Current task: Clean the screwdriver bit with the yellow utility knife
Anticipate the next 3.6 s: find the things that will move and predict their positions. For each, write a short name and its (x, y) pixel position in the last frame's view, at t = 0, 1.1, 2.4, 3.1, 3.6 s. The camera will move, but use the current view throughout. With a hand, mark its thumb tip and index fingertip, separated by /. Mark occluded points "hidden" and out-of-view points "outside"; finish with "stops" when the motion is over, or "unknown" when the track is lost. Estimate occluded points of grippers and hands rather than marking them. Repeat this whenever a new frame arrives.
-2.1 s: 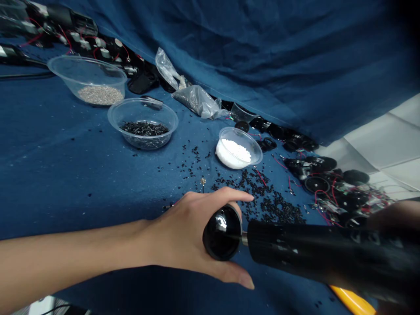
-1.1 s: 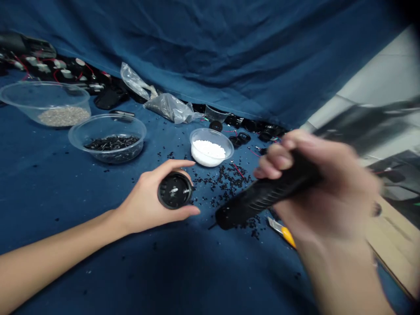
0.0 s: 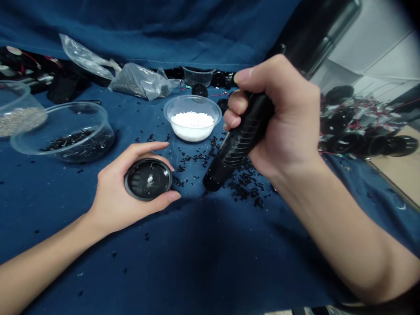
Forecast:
black corded electric screwdriver: (276, 88) (291, 54) (268, 106) (257, 121) (255, 126)
round black motor housing with wires: (148, 179) (153, 193) (154, 184) stops
left hand: (179, 189)/(167, 146) (184, 218)/(175, 153) (180, 199)/(172, 150) (178, 195)/(169, 152) (178, 196)/(169, 153)
right hand: (238, 74)/(254, 89) (230, 62)/(262, 115) (254, 63)/(262, 87) (264, 77)/(270, 90) (265, 90)/(270, 97)

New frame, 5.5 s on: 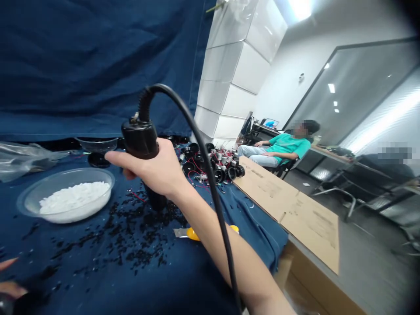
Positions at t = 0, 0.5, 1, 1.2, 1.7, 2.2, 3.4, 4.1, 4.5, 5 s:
black corded electric screwdriver: hidden (133, 176) (141, 173) (143, 170) (139, 175) (138, 179) (122, 195) (119, 195) (154, 165) (270, 191)

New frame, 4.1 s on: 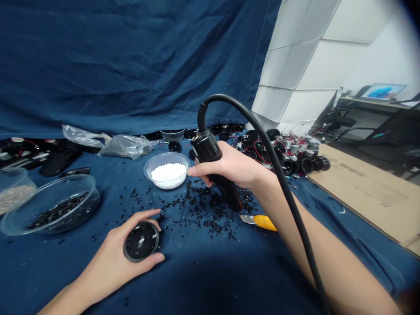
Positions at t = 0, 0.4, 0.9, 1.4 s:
black corded electric screwdriver: (216, 168) (255, 142) outside outside
round black motor housing with wires: (141, 241) (148, 253) (143, 257) (143, 257)
left hand: (164, 248)/(158, 213) (166, 271)/(170, 224) (211, 291)/(217, 273) (227, 275)/(217, 261)
right hand: (188, 175)/(207, 179) (239, 106)/(243, 120) unknown

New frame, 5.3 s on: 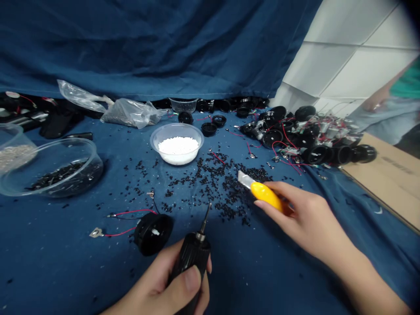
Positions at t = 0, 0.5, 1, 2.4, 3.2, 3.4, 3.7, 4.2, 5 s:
black corded electric screwdriver: (187, 284) outside outside (329, 163) (310, 164) (391, 158) (346, 207) (202, 294) (183, 267)
yellow utility knife: (270, 198) (323, 231) stops
left hand: (200, 263)/(212, 269) (248, 284)/(229, 240) (285, 223)/(279, 227) (153, 189)/(163, 195) (129, 188)/(140, 190) (162, 297)/(183, 312) unknown
right hand: (259, 204)/(261, 191) outside outside (324, 147)/(303, 146) (313, 137)/(305, 143) (344, 143)/(333, 145) (236, 198)/(261, 195) (216, 279)/(178, 217) (213, 310)/(168, 302)

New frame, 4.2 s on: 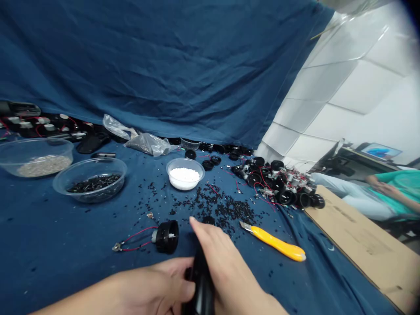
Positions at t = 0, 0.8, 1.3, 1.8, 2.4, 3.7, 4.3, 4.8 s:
black corded electric screwdriver: (201, 276) (189, 258) (191, 252) (192, 247) (189, 267) (193, 270) (192, 269) (190, 266)
yellow utility knife: (276, 243) (276, 243) (264, 232) (237, 192) (225, 210) (226, 213) stops
left hand: (195, 286)/(209, 273) (200, 237)/(206, 259) unknown
right hand: (209, 276)/(191, 219) (204, 307)/(184, 269) (270, 239)/(265, 227) (229, 204)/(232, 190) (219, 215)/(223, 218) (217, 215)/(222, 221) (217, 216)/(224, 223) (217, 217)/(224, 223)

